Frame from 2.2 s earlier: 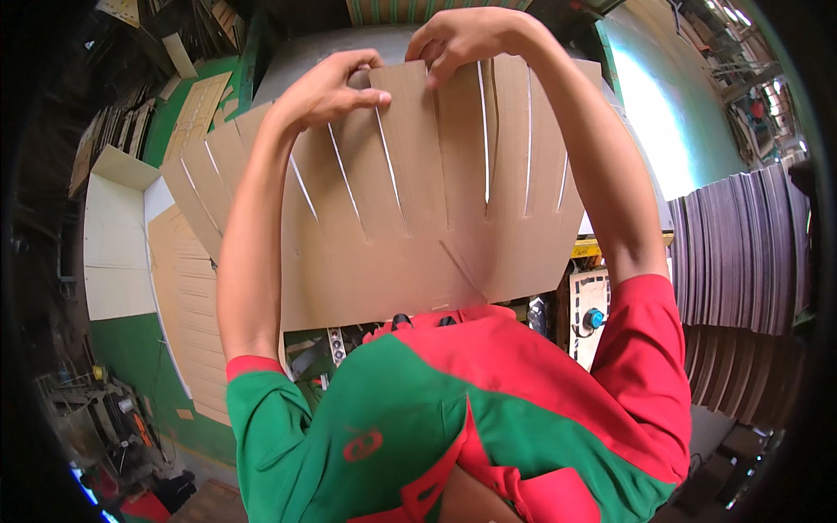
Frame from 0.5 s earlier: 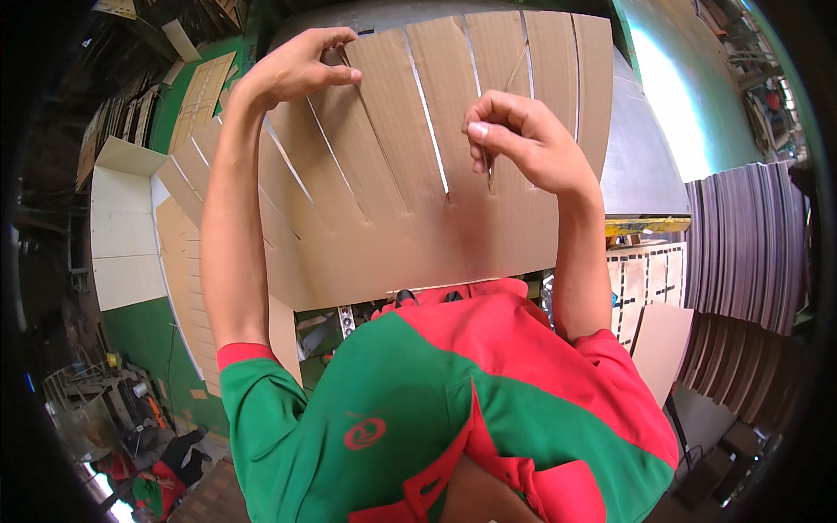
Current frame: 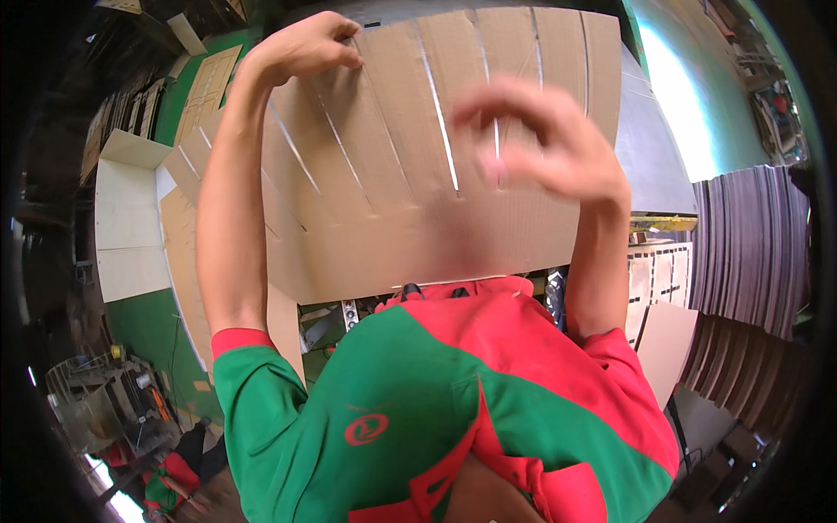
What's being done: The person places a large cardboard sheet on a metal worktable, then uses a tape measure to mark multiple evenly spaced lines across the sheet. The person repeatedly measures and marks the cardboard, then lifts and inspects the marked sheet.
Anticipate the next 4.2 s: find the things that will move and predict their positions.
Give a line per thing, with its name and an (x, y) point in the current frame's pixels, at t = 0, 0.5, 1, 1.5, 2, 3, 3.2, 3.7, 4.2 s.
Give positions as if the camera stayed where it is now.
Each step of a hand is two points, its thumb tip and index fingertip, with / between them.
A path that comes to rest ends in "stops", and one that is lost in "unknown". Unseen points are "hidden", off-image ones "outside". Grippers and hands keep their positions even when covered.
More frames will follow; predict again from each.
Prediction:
large slotted cardboard sheet: (412, 177) (409, 173) (408, 180) (410, 182) (412, 196) (417, 148) (430, 146) (421, 146) (421, 146)
left hand: (358, 63)/(350, 46) (393, 52)/(372, 52) (436, 303)/(442, 289) (339, 81)/(322, 30) (323, 119)/(309, 97) (428, 272)/(440, 239) (438, 273)/(447, 245) (435, 276)/(447, 247) (458, 283)/(443, 246)
right hand: (482, 169)/(463, 125) (407, 51)/(409, 25) (415, 48)/(423, 20) (415, 51)/(427, 23) (518, 88)/(532, 37) (504, 278)/(498, 250) (465, 228)/(465, 180) (462, 201)/(428, 193) (448, 193)/(440, 188)

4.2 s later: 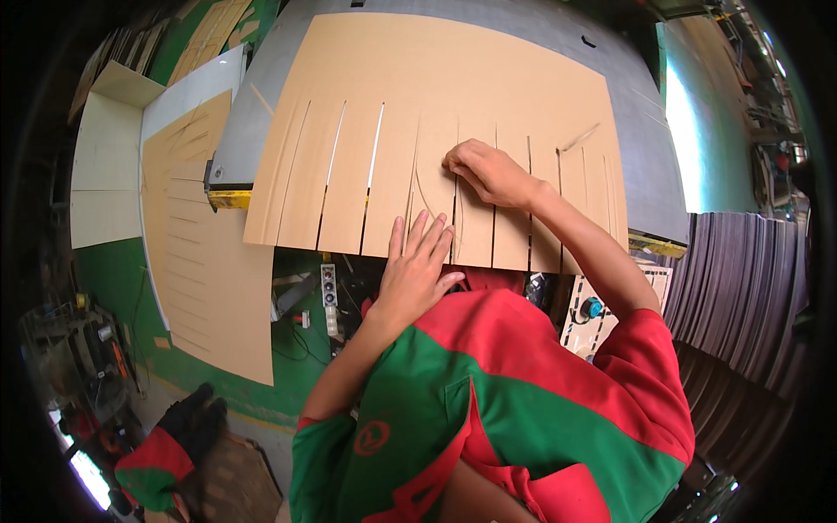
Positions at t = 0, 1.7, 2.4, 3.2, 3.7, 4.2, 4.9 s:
large slotted cardboard sheet: (441, 124) (441, 124) (441, 124) (430, 111) (475, 105) (530, 102) (592, 132)
bunch of thin cardboard strips: (432, 196) (415, 133) (448, 42) (375, 331) hidden hidden hidden
left hand: (457, 270)/(448, 229) (451, 265)/(464, 220) (290, 253)/(272, 258) (285, 208)/(290, 189) (206, 100)/(131, 84) (331, 93)/(329, 93) (380, 104)/(367, 82)
right hand: (461, 175)/(453, 168) (409, 153)/(429, 147) (447, 29)/(446, 38) (445, 238)/(429, 192) unknown

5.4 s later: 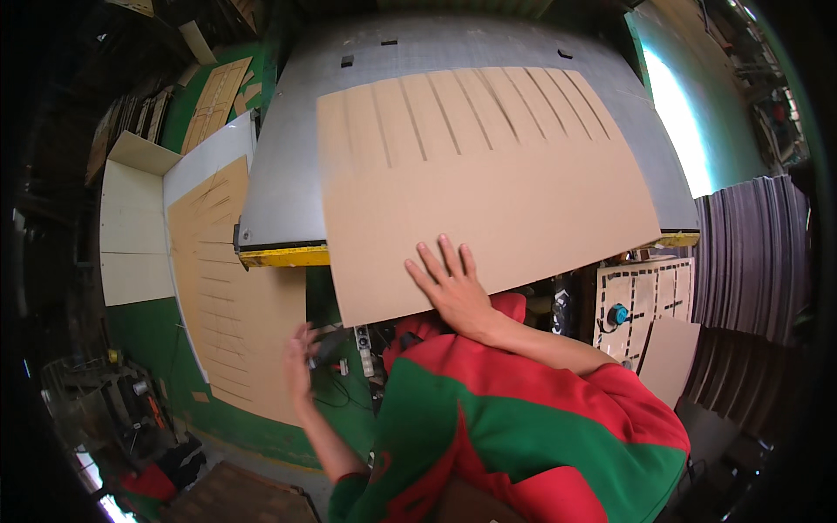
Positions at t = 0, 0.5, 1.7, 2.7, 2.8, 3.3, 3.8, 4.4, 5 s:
large slotted cardboard sheet: (484, 177) (466, 191) (495, 167) (510, 143) (510, 140) (511, 144) (494, 126) stops
blue tape measure: (619, 314) (619, 314) (610, 318) (609, 316) (607, 315) (606, 309) (604, 307) (601, 310) (610, 311)
left hand: (294, 341)/(300, 326) (312, 305)/(316, 291) (300, 240)/(298, 260) (360, 244)/(355, 258) (357, 236)/(349, 251) (358, 216)/(350, 235) (328, 173)/(319, 195) (417, 183)/(381, 153) (536, 223)/(527, 185)
right hand: (435, 287)/(412, 260) (462, 290)/(463, 264) (600, 313)/(618, 319) (602, 310)/(614, 310) (600, 312)/(613, 311) (596, 308)/(611, 306) (593, 305)/(605, 303) (594, 307)/(606, 308) (603, 304)/(614, 306)

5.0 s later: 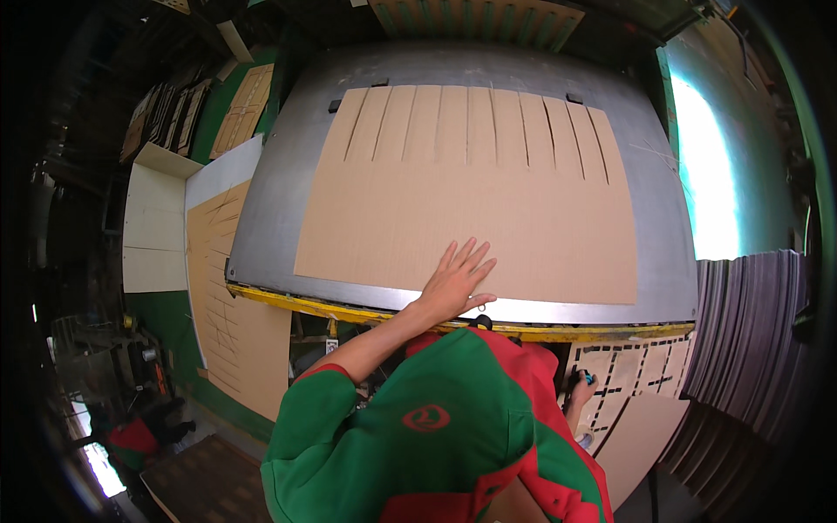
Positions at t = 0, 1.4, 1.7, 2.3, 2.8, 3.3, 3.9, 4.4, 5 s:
large slotted cardboard sheet: (471, 183) (517, 221) stops
blue tape measure: (586, 379) (562, 389) (573, 403) (610, 384) (619, 402) (613, 375) (616, 377) (610, 388) (606, 394)
left hand: (493, 299)/(493, 257) (565, 304)/(558, 289) (569, 277)/(568, 266) (606, 184)/(605, 178) (605, 186)/(609, 177) (598, 185)/(603, 171) (602, 190)/(606, 174) (598, 188)/(607, 167) (593, 192)/(605, 168)
right hand: (581, 371)/(593, 373) (557, 385)/(558, 375) (573, 388)/(571, 389) (612, 369)/(608, 373) (619, 388)/(616, 396) (613, 363)/(610, 369) (614, 362)/(610, 370) (605, 368)/(597, 378) (599, 376)/(592, 386)

